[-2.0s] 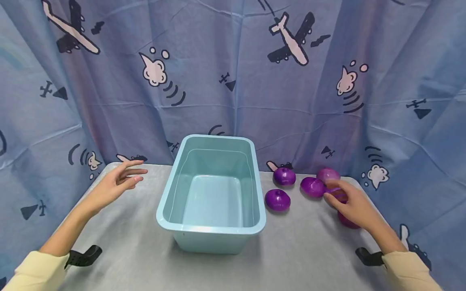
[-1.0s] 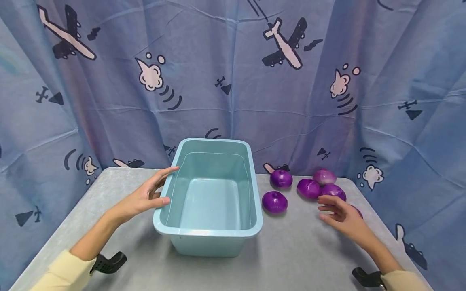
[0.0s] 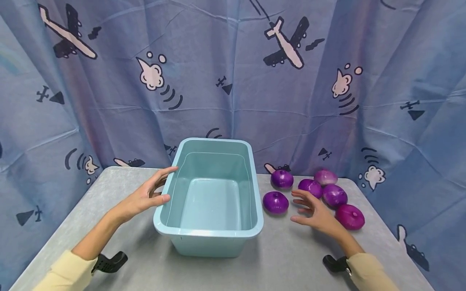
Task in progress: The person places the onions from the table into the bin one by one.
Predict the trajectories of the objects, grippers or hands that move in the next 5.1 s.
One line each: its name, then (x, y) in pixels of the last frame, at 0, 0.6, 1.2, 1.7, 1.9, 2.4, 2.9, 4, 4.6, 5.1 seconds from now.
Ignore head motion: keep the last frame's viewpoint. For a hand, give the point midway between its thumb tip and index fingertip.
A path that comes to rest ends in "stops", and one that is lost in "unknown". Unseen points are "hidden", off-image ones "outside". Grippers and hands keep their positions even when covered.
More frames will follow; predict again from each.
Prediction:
purple onion: (275, 203) (275, 203) (275, 203) (276, 203) (280, 199) (291, 195) (293, 187) (272, 166) (250, 169) (195, 226)
right hand: (300, 203) (289, 198) (282, 198) (282, 199) (286, 195) (299, 190) (302, 183) (280, 161) (258, 166) (265, 169)

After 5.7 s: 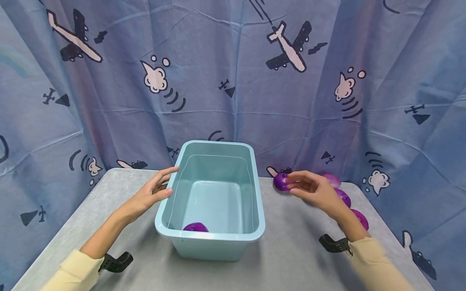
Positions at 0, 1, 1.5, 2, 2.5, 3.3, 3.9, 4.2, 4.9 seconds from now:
magenta onion: (357, 221) (357, 221) (357, 221) (357, 221) (353, 223) (353, 222) (358, 223) (364, 218) (343, 200)
right hand: (298, 184) (346, 197) (366, 204) (367, 212) (362, 217) (363, 216) (368, 218) (373, 214) (356, 197)

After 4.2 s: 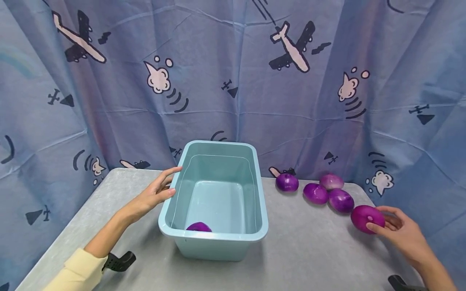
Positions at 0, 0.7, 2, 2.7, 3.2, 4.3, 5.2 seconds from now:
magenta onion: (368, 219) (347, 201) (301, 181) (277, 174) (259, 175) (201, 202) (201, 202)
right hand: (376, 215) (359, 198) (312, 177) (288, 171) (272, 171) (316, 191) (351, 203)

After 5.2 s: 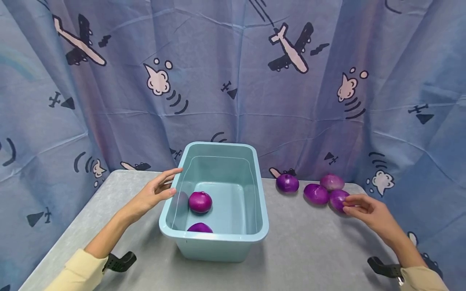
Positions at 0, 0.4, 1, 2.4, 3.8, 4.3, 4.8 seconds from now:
purple onion with pale underside: (339, 200) (339, 200) (339, 200) (344, 202) (333, 194) (325, 192) (315, 189)
right hand: (351, 203) (361, 203) (358, 198) (352, 198) (344, 191) (335, 188) (324, 186)

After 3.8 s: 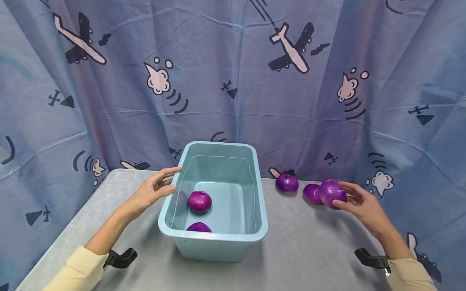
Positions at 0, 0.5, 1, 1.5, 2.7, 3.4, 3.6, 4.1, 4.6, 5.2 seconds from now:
purple onion with pale underside: (333, 195) (324, 192) (314, 189) (302, 186) (284, 178) (267, 172) (260, 172) (246, 174) (232, 230) (232, 230)
right hand: (343, 192) (335, 189) (324, 186) (312, 181) (296, 174) (278, 169) (271, 169) (257, 171) (266, 171) (288, 184)

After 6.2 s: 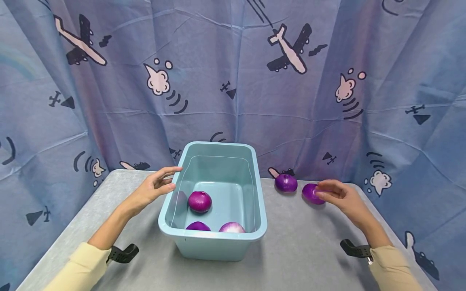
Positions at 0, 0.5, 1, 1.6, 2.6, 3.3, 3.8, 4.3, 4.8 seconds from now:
right hand: (325, 190) (334, 192) (336, 192) (327, 191) (323, 191) (325, 190) (328, 191) (328, 189) (329, 186)

